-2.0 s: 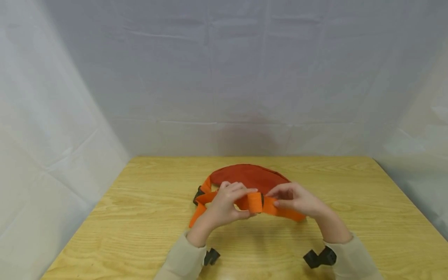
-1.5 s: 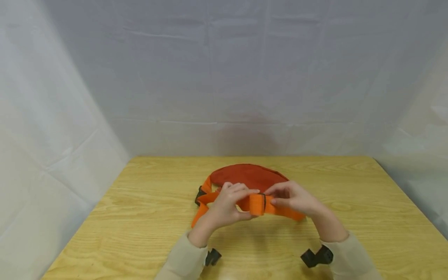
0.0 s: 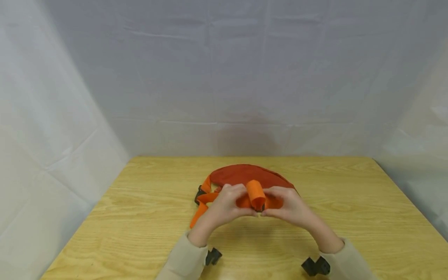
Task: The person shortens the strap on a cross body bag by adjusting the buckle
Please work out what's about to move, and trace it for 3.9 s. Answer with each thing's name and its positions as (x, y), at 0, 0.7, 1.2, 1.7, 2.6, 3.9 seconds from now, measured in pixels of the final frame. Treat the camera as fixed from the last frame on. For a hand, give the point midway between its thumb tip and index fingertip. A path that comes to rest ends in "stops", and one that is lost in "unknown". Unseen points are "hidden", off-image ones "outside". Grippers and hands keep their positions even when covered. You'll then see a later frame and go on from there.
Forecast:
left hand: (251, 204) (247, 200) (246, 200) (247, 199) (234, 198) (200, 200)

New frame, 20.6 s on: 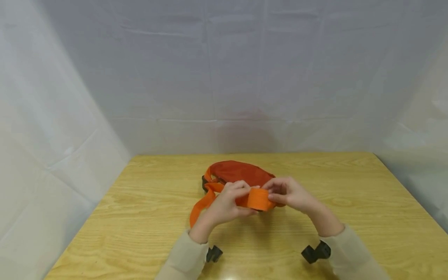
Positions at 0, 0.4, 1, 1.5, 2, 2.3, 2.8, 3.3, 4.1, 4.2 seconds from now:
orange cross body bag with adjustable strap: (242, 173) (241, 173) (242, 173) (242, 173) (242, 175) (242, 175) (243, 177) (244, 178) (246, 180) (247, 180)
left hand: (251, 203) (251, 201) (248, 200) (248, 199) (248, 197) (245, 198) (229, 198) (212, 199) (201, 195) (202, 195)
right hand: (256, 193) (256, 194) (259, 193) (259, 193) (260, 195) (260, 197) (265, 197) (266, 198) (268, 201) (270, 201)

